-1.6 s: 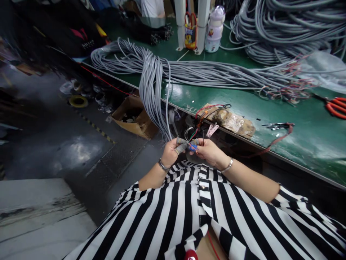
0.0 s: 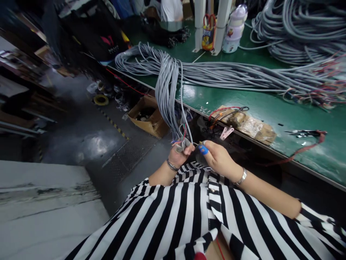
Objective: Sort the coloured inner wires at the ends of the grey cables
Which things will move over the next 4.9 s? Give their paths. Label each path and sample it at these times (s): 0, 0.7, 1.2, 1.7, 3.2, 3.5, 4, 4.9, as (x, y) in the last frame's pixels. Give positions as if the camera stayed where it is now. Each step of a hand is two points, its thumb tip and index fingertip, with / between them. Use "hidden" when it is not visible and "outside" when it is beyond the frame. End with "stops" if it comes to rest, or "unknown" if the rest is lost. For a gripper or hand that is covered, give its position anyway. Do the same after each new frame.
left hand: (182, 138)/(187, 148) (185, 142)/(187, 146) (185, 145)/(188, 146) (189, 141)/(187, 141) (186, 153)/(188, 152) (186, 153)/(189, 151) (186, 153)/(188, 151) (183, 156)/(186, 157)
right hand: (200, 148)/(204, 155) (193, 148)/(197, 156) (192, 148)/(195, 157) (195, 164)/(201, 167) (190, 156)/(197, 150) (194, 154)/(196, 151) (193, 156)/(198, 151) (190, 139)/(192, 138)

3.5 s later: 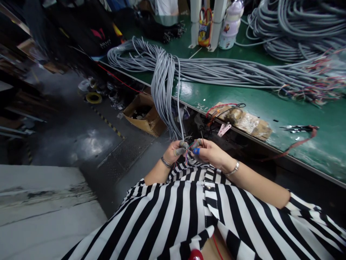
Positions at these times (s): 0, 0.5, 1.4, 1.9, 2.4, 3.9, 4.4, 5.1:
grey cable with coloured inner wires: (179, 112) (179, 112) (179, 111) (178, 109) (180, 107) (177, 98) (177, 98) (181, 102)
left hand: (184, 150)/(186, 148) (184, 150)/(186, 149) (181, 154)/(184, 155) (180, 149)/(185, 149) (196, 150)/(197, 151) (214, 135)/(212, 135) (218, 140)/(215, 140) (207, 156)/(207, 155)
right hand: (192, 151)/(194, 149) (191, 153)/(196, 148) (188, 136)/(189, 136) (199, 149)/(198, 142) (206, 150)/(203, 141) (231, 120)/(224, 133) (231, 119)/(227, 133) (235, 129)/(224, 140)

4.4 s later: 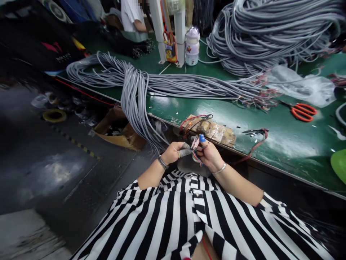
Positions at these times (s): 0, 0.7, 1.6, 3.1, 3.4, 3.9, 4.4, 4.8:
grey cable with coloured inner wires: (146, 118) (151, 121) (150, 126) (150, 121) (150, 126) (146, 130) (145, 128) (146, 126)
left hand: (192, 154)/(190, 153) (183, 172)/(184, 170) (188, 171)/(188, 168) (188, 159)/(188, 159) (182, 170)/(183, 168) (178, 169)/(177, 164) (166, 168)/(167, 167) (175, 167)/(174, 167)
right hand: (200, 133)/(200, 145) (206, 141)/(199, 151) (194, 165)/(199, 169) unknown

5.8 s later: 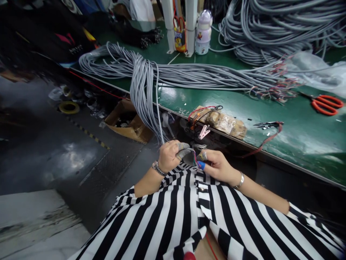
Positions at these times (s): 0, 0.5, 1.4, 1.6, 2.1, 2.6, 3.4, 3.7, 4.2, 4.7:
grey cable with coloured inner wires: (158, 112) (159, 111) (162, 102) (162, 100) (162, 102) (162, 102) (164, 104) (164, 103) (163, 103) (156, 109)
left hand: (189, 153)/(188, 148) (178, 154)/(179, 154) (194, 145)/(192, 146) (197, 141)/(194, 142) (198, 142)/(195, 143) (197, 148)/(194, 149) (193, 151)/(191, 151) (196, 148)/(193, 148) (194, 151)/(192, 152) (174, 160)/(177, 155)
right hand: (198, 163)/(199, 167) (201, 158)/(191, 153) (213, 134)/(207, 147) (207, 130)/(205, 139) (210, 123)/(205, 134) (215, 125)/(205, 136) (210, 126)/(204, 135) (209, 125)/(199, 136) (211, 123)/(202, 134) (224, 134)/(217, 143)

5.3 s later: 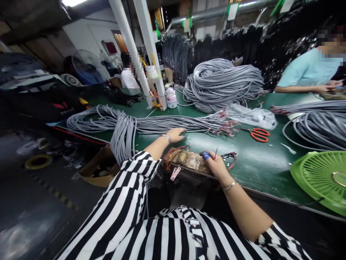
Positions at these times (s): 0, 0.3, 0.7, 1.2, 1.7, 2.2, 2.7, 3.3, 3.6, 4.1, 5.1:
grey cable with coloured inner wires: (154, 133) (158, 138) (145, 137) (132, 166) (136, 167) (132, 167) (132, 167) (133, 169) (134, 169) (135, 169) (133, 164)
left hand: (185, 137)/(186, 131) (189, 141)/(187, 138) (185, 144)/(183, 144) (154, 205)/(161, 194) (166, 198)/(170, 195) (160, 203)/(164, 197) (159, 206)/(162, 203) (166, 206)/(163, 206) (166, 207)/(164, 205) (166, 209)/(166, 207) (167, 201)/(169, 196)
right hand: (203, 154)/(202, 158) (203, 154)/(203, 159) (204, 156)/(203, 159) (201, 161)/(199, 159) (178, 201)/(176, 193) (163, 198)/(165, 190) (165, 199)/(165, 195) (168, 204)/(171, 201) (168, 200)/(171, 198) (170, 190)/(179, 195) (174, 216)/(179, 207)

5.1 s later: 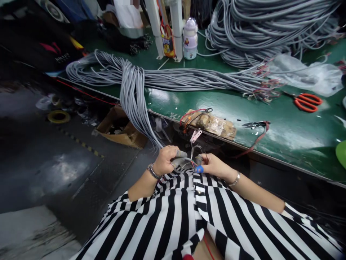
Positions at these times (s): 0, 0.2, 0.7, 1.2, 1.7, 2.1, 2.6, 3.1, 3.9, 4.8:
left hand: (185, 160)/(187, 157) (179, 160)/(181, 155) (184, 146)/(185, 141) (185, 145)/(187, 143) (183, 155)/(185, 152) (174, 159)/(176, 155) (180, 157)/(183, 154) (180, 161)/(183, 156) (170, 161)/(174, 162) (175, 167)/(177, 160)
right hand: (195, 174)/(198, 167) (206, 147)/(203, 157) (201, 131)/(194, 141) (199, 129)/(198, 139) (204, 132)/(197, 142) (199, 142)/(196, 150) (202, 159)/(199, 150) (198, 154)/(193, 152) (183, 155)/(182, 149) (189, 161)/(185, 160)

